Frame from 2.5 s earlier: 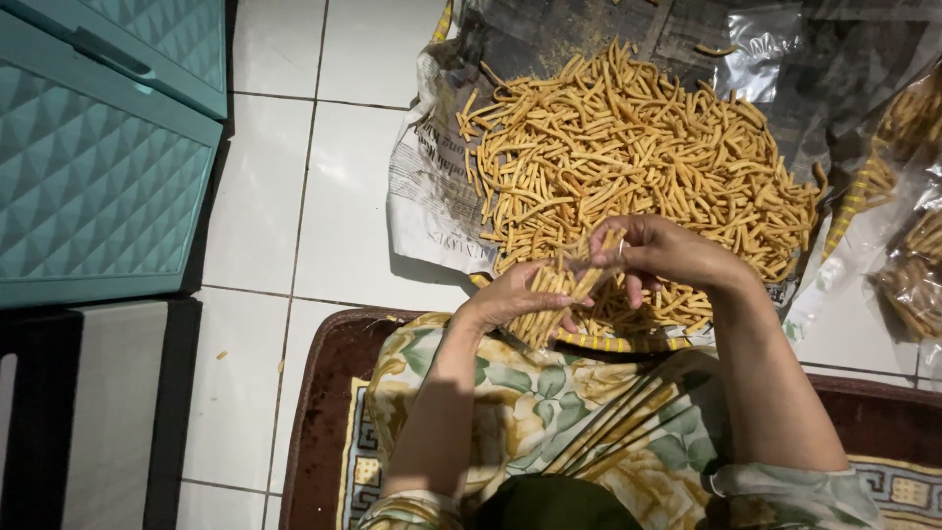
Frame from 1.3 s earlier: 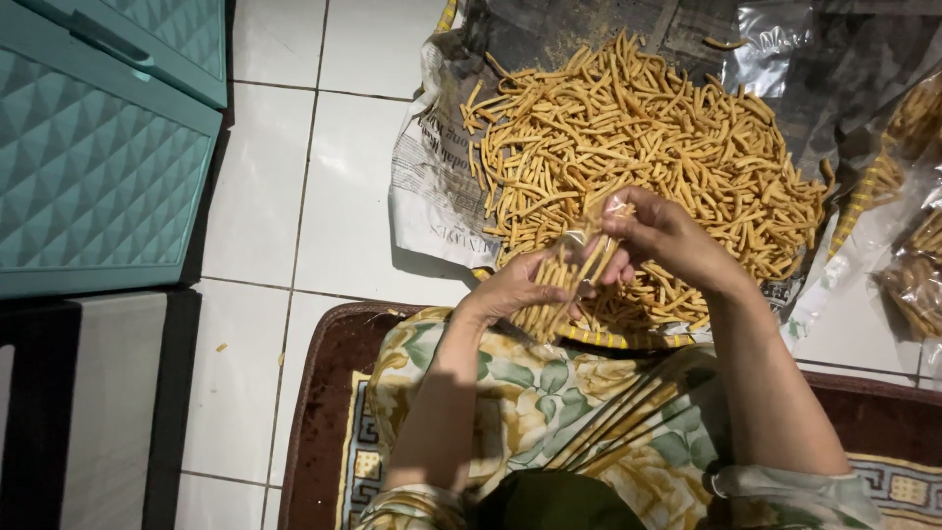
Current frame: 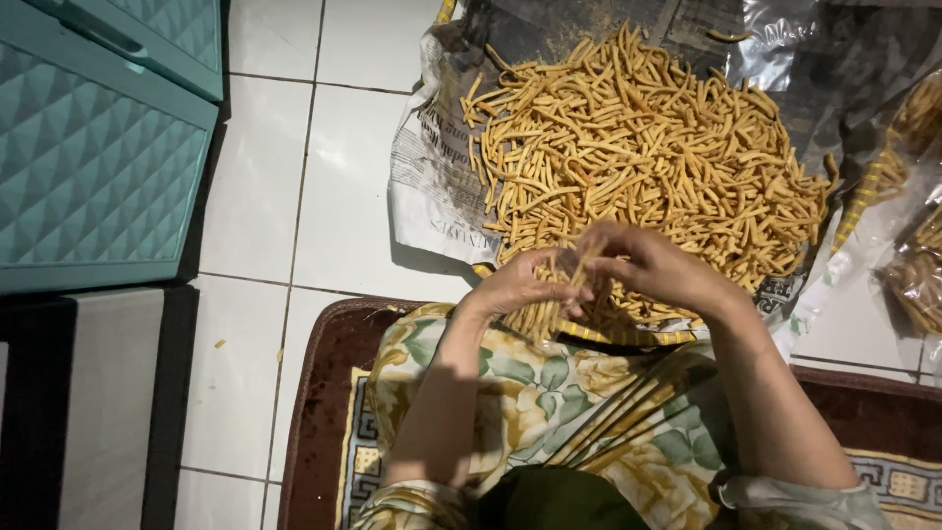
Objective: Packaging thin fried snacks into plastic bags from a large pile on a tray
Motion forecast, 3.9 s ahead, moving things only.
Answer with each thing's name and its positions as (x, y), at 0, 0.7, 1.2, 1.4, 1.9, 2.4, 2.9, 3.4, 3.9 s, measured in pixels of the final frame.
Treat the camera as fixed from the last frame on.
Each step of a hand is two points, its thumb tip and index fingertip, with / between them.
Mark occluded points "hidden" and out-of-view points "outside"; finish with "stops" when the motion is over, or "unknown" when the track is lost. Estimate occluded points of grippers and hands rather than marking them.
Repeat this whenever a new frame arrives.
clear plastic bag of snack sticks: (548, 291) (546, 294) (550, 291) (560, 274) (551, 223) (531, 213) (541, 215) (551, 216) (596, 262)
left hand: (575, 297)/(582, 273) (574, 293)/(583, 265) (576, 290)/(586, 263) (579, 305)/(592, 262) (561, 270)/(553, 250) (560, 248)/(551, 228) (550, 258)/(547, 233) (552, 254)/(553, 221) (577, 299)/(588, 257)
right hand: (588, 265)/(583, 265) (584, 288)/(571, 286) (578, 276)/(564, 277) (600, 247)/(593, 249) (670, 278)/(676, 269) (678, 236)/(689, 228) (613, 261)/(619, 254) (623, 258)/(629, 246) (774, 172)/(802, 158)

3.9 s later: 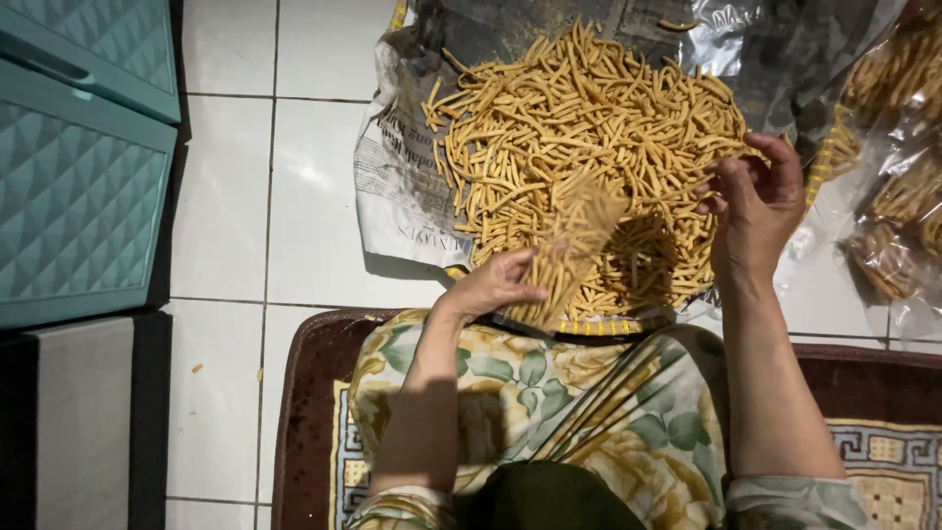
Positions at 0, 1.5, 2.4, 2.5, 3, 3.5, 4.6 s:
clear plastic bag of snack sticks: (565, 256) (496, 206) (486, 200) (488, 200) (485, 199) (509, 212) (553, 267)
left hand: (548, 295)/(558, 252) (502, 235)/(482, 197) (494, 226)/(473, 188) (495, 226)/(474, 186) (489, 223)/(470, 185) (508, 237)/(493, 196) (548, 291)/(549, 236)
right hand: (725, 157)/(749, 140) (575, 273)/(575, 267) (539, 260)/(557, 251) (540, 275)/(550, 253) (613, 202)/(615, 194) (635, 184)/(646, 171) (586, 225)/(590, 211)

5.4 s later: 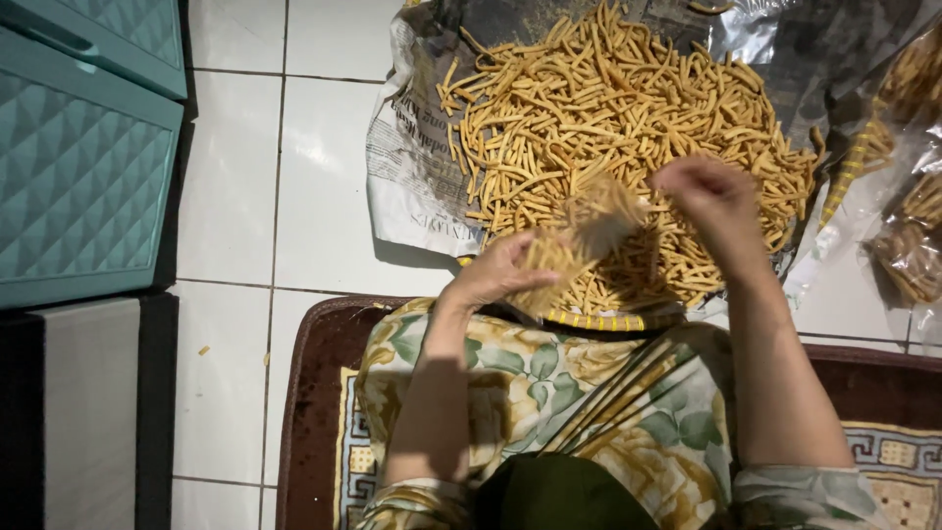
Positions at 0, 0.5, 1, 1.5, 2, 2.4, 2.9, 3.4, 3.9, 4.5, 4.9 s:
clear plastic bag of snack sticks: (571, 250) (494, 187) (506, 186) (526, 185) (580, 207) (588, 223) (592, 218) (594, 233) (597, 230) (586, 231) (568, 237)
thin fried snack stick: hidden hidden hidden (634, 197) (690, 167) (646, 200) hidden hidden hidden hidden hidden
left hand: (562, 288)/(564, 243) (515, 216)/(491, 177) (520, 223)/(503, 196) (545, 235)/(524, 198) (563, 263)/(551, 219) (563, 265)/(562, 218) (561, 260)/(559, 214) (561, 270)/(571, 220) (559, 265)/(568, 218) (561, 266)/(568, 217) (559, 268)/(560, 224)
right hand: (650, 183)/(649, 175) (565, 254)/(566, 244) (605, 220)/(601, 209) (641, 205)/(646, 185) (696, 173)/(710, 158) (653, 202)/(651, 189) (757, 138)/(750, 113) (658, 230)/(649, 208) (669, 208)/(660, 198) (643, 214)/(637, 214) (578, 230)/(577, 221)

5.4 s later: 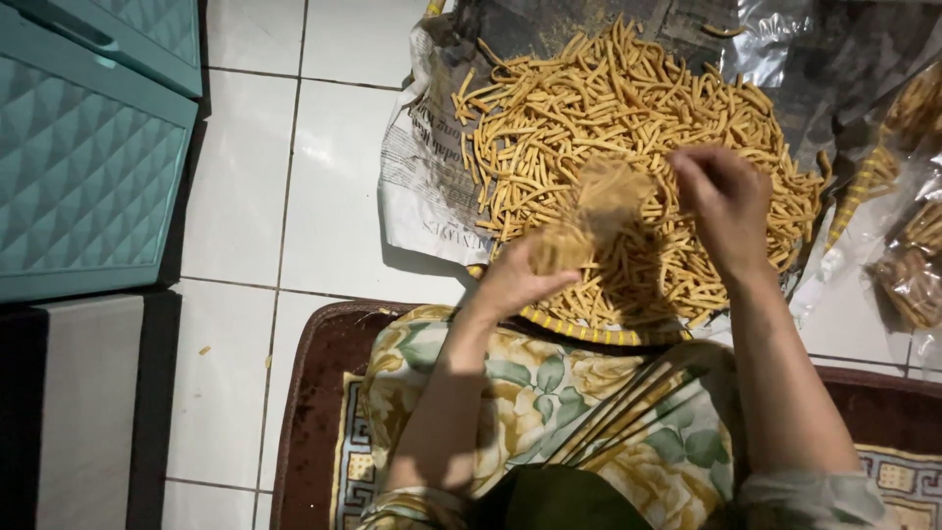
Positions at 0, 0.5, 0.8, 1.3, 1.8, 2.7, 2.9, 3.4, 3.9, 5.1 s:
clear plastic bag of snack sticks: (580, 227) (489, 191) (496, 190) (527, 186) (572, 207) (566, 240) (559, 240) (540, 214) (488, 201) (487, 210)
curved fried snack stick: hidden (585, 223) (605, 208) hidden hidden hidden hidden hidden hidden hidden
left hand: (582, 284)/(573, 241) (536, 220)/(514, 198) (532, 224)/(515, 204) (558, 247)/(535, 224) (567, 261)/(539, 215) (575, 276)/(560, 227) (574, 281)/(558, 227) (561, 250)/(558, 221) (522, 227)/(501, 201) (511, 228)/(490, 191)
right hand: (664, 159)/(666, 161) (600, 211)/(598, 201) (628, 202)/(634, 184) (628, 234)/(629, 219) (706, 168)/(717, 150) (580, 240)/(586, 229) (574, 219)/(579, 227) (702, 150)/(694, 142) (653, 213)/(693, 178) (605, 244)/(607, 215)

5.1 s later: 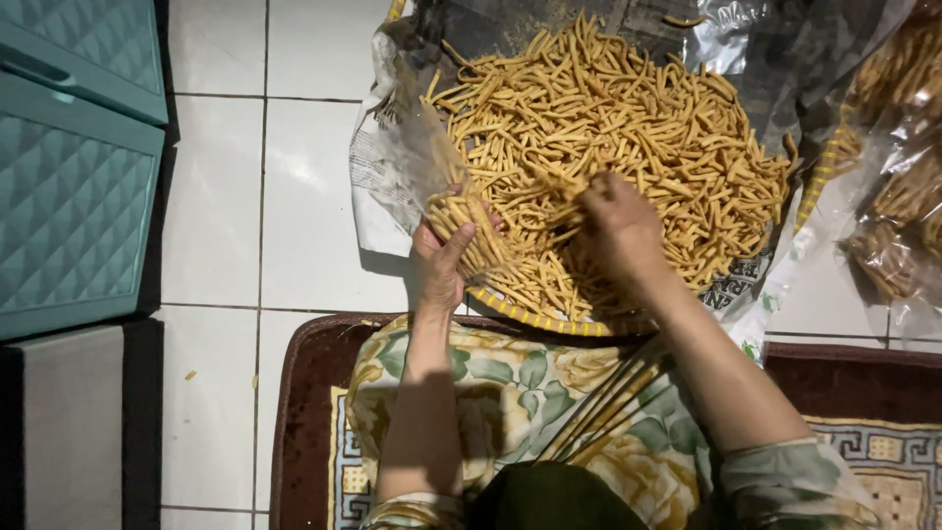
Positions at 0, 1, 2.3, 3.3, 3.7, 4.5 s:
clear plastic bag of snack sticks: (456, 209) (476, 200) (563, 249) (550, 279) (544, 283) (538, 276)
thin fried snack stick: hidden hidden (616, 187) (587, 252) (563, 285) hidden
left hand: (481, 225)/(459, 190) (496, 233)/(478, 198) (551, 289)/(563, 237) (550, 282)/(565, 253) (552, 285)/(559, 249) (549, 292)/(551, 254)
right hand: (581, 237)/(580, 208) (624, 193)/(618, 184) (633, 178)/(629, 161) (613, 228)/(602, 225) (590, 257)/(580, 253) (578, 264)/(568, 262)

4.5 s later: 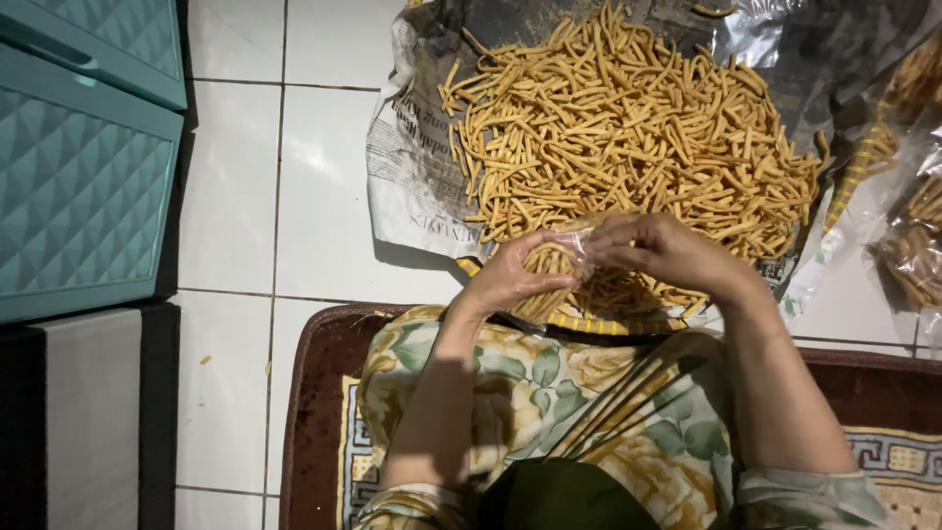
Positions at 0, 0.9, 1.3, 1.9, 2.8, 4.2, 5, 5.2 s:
clear plastic bag of snack sticks: (553, 274) (558, 248) (564, 260) (550, 280) (549, 280) (529, 331) (554, 311) (569, 326)
left hand: (565, 290)/(567, 251) (565, 272)/(568, 231) (572, 285)/(581, 241) (571, 287)/(578, 243) (555, 270)/(567, 267) (563, 399)/(548, 343) (559, 383)/(550, 314) (564, 397)/(558, 318)
right hand: (596, 264)/(585, 261) (682, 158)/(681, 148) (707, 140)/(707, 136) (601, 247)/(595, 246) (612, 278)/(593, 222) (694, 255)/(692, 248) (635, 247)/(644, 239) (663, 240)/(669, 231)

